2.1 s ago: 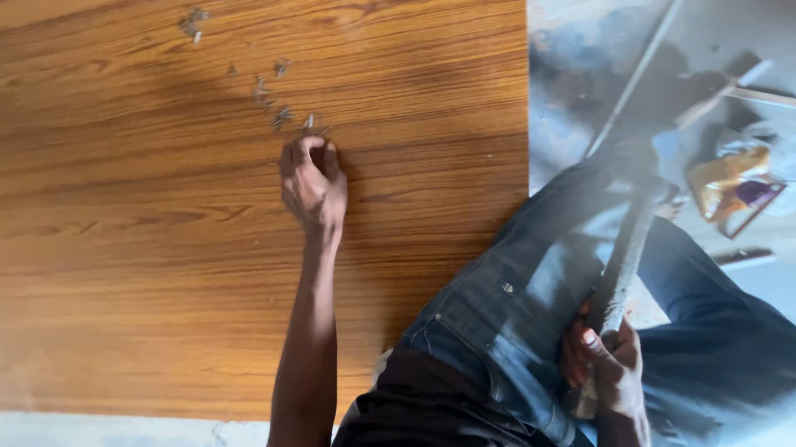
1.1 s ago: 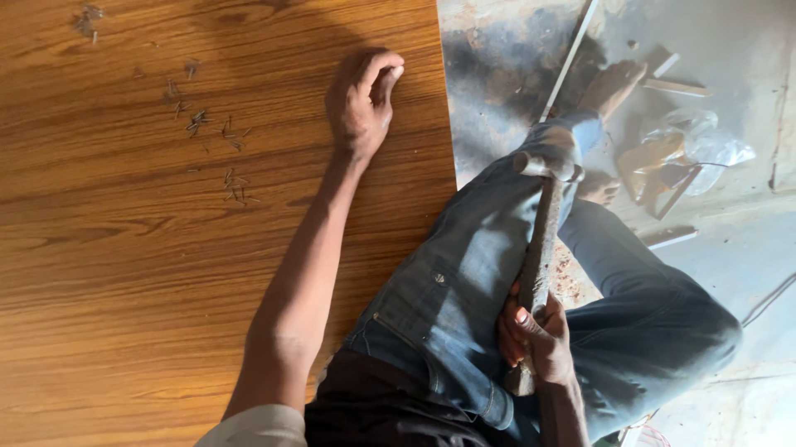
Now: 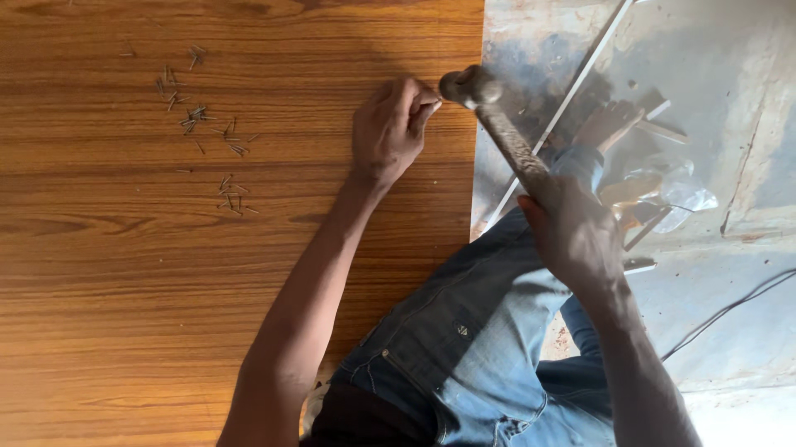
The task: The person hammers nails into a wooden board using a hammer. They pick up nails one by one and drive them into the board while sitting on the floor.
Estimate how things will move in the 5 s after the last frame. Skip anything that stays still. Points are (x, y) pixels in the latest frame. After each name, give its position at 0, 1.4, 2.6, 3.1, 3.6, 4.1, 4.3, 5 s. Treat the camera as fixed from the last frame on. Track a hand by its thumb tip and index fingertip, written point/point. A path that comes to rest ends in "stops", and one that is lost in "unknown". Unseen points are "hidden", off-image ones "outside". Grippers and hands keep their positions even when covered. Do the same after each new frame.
ball-peen hammer with wooden handle: (512, 147) (517, 114) (556, 255) (553, 260) (580, 187) (528, 103) (530, 86) (541, 63)
small metal nail: hidden hidden (288, 105) (364, 55) outside (451, 7) (451, 5) (443, 11)
left hand: (440, 98)/(420, 100) (380, 92)/(395, 54) (286, 112)/(281, 109) outside outside (449, 3)/outside (446, 4)/outside (443, 5)/outside
right hand: (525, 202)/(540, 187) (536, 172)/(553, 146) (535, 296)/(535, 305) (532, 299)/(532, 309) (554, 240)/(555, 261) (504, 165)/(520, 183) (503, 148)/(517, 170) (510, 130)/(541, 130)

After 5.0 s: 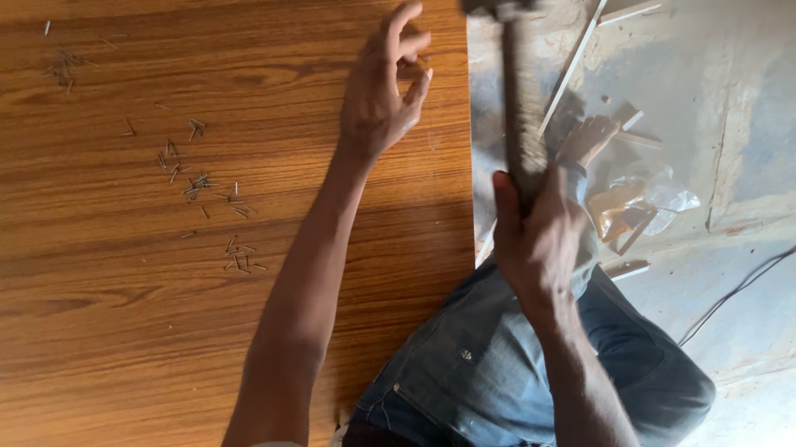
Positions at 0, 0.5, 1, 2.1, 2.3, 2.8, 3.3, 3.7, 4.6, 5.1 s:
ball-peen hammer with wooden handle: (524, 112) (565, 119) (489, 119) (511, 210) (514, 206) (511, 212) (511, 209) (510, 61) (493, 29) (514, 37)
left hand: (423, 58)/(408, 17) (369, 41)/outside (370, 44)/outside (235, 118)/(235, 116) (148, 85)/(153, 81) (355, 41)/(361, 36) outside outside outside outside
right hand: (501, 174)/(529, 170) (510, 169)/(541, 151) (490, 167)/(518, 166) (505, 243)/(511, 268) (505, 238)/(506, 266) (502, 247)/(505, 264) (501, 244)/(505, 262) (493, 127)/(513, 141) (481, 93)/(500, 100) (483, 87)/(505, 89)

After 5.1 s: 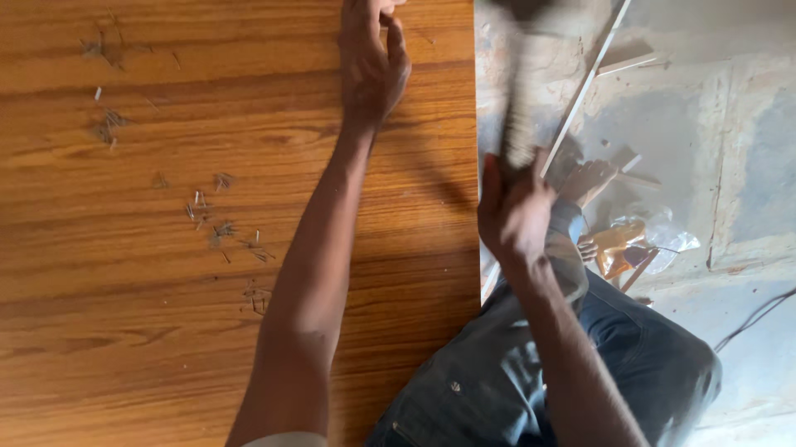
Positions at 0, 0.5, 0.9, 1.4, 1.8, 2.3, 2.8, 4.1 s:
ball-peen hammer with wooden handle: (520, 106) (503, 96) (538, 91) (572, 171) (626, 140) (695, 181) (678, 221) (518, 12)
small metal nail: hidden hidden hidden hidden hidden hidden (297, 31) outside
left hand: (395, 19)/outside (389, 17)/outside (388, 13)/outside (444, 121)/(422, 63) (429, 185)/(405, 129) (247, 98)/(223, 97) (285, 24)/(283, 18) outside
right hand: (490, 149)/(511, 150) (488, 149)/(510, 152) (497, 144)/(512, 149) (556, 208)/(553, 224) (616, 155)/(601, 178) (694, 199)/(662, 222) (671, 248)/(642, 265) (515, 75)/(533, 86)

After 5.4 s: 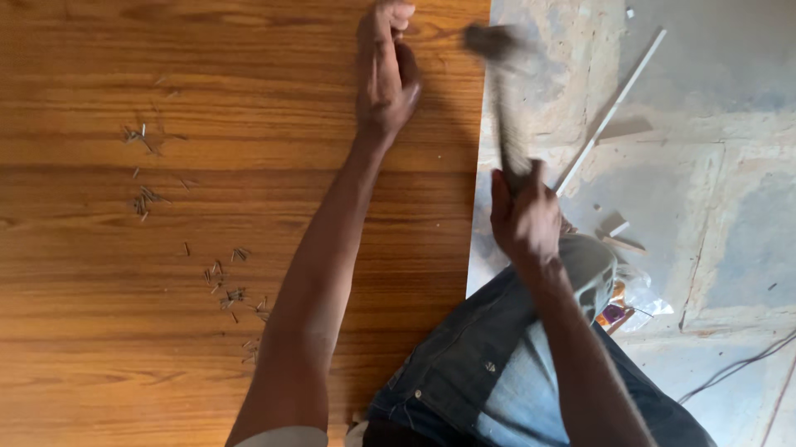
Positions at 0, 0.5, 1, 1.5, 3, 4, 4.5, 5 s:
ball-peen hammer with wooden handle: (511, 130) (515, 108) (490, 209) (454, 253) (498, 59) (508, 55) (508, 53) (521, 97)
small metal nail: hidden hidden hidden (172, 72) outside outside hidden hidden
left hand: (395, 40)/(396, 6) (393, 35)/outside (357, 74)/(351, 55) (164, 49)/(163, 56) outside outside outside unknown
right hand: (503, 169)/(521, 172) (497, 160)/(519, 162) (485, 230)/(480, 248) (454, 268)/(457, 299) (495, 113)/(513, 121) (493, 102)/(517, 101) (499, 108)/(520, 108) (503, 134)/(514, 144)

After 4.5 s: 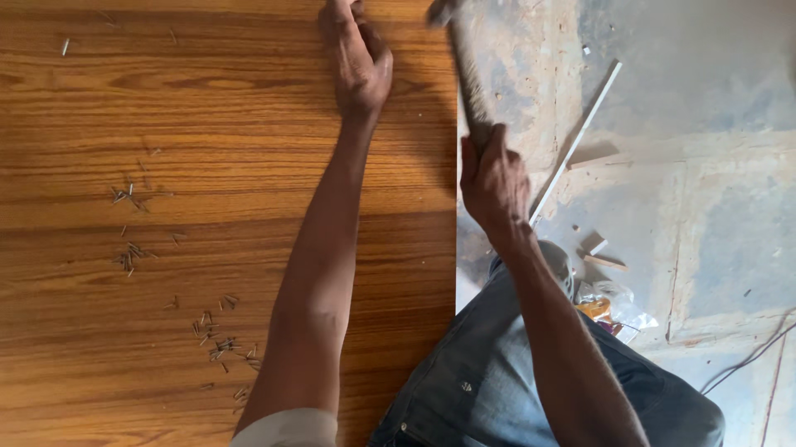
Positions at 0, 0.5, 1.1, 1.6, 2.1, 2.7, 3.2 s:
ball-peen hammer with wooden handle: (473, 99) (487, 139) (437, 254) (435, 255) (440, 250) (448, 233) (448, 232)
right hand: (469, 149)/(488, 147) (473, 173)/(485, 181) (449, 265)/(452, 282) (447, 265)/(452, 289) (441, 265)/(442, 271) (447, 258)/(442, 266) (446, 256)/(447, 271)

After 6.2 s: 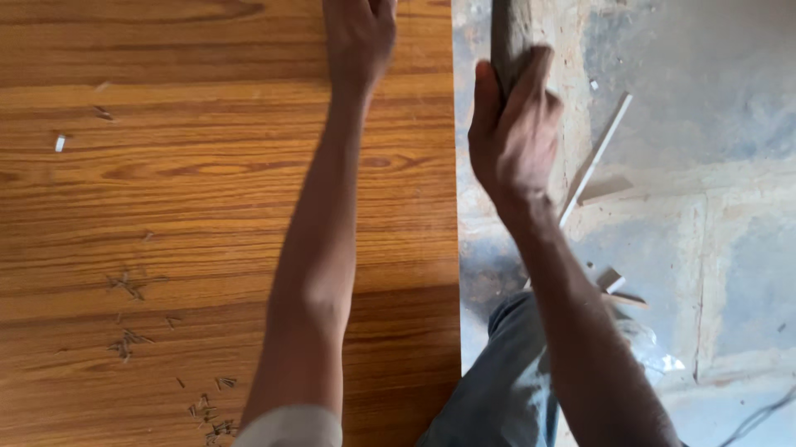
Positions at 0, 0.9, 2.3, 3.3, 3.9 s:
ball-peen hammer with wooden handle: (511, 43) (468, 37) (412, 266) (410, 274) (514, 183)
left hand: outside (375, 36)/(369, 13) (98, 71)/(37, 11) unknown
right hand: (485, 62)/(517, 54) (458, 81)/(484, 79) (414, 322)/(447, 290) (409, 320)/(429, 308) (495, 231)/(502, 242)

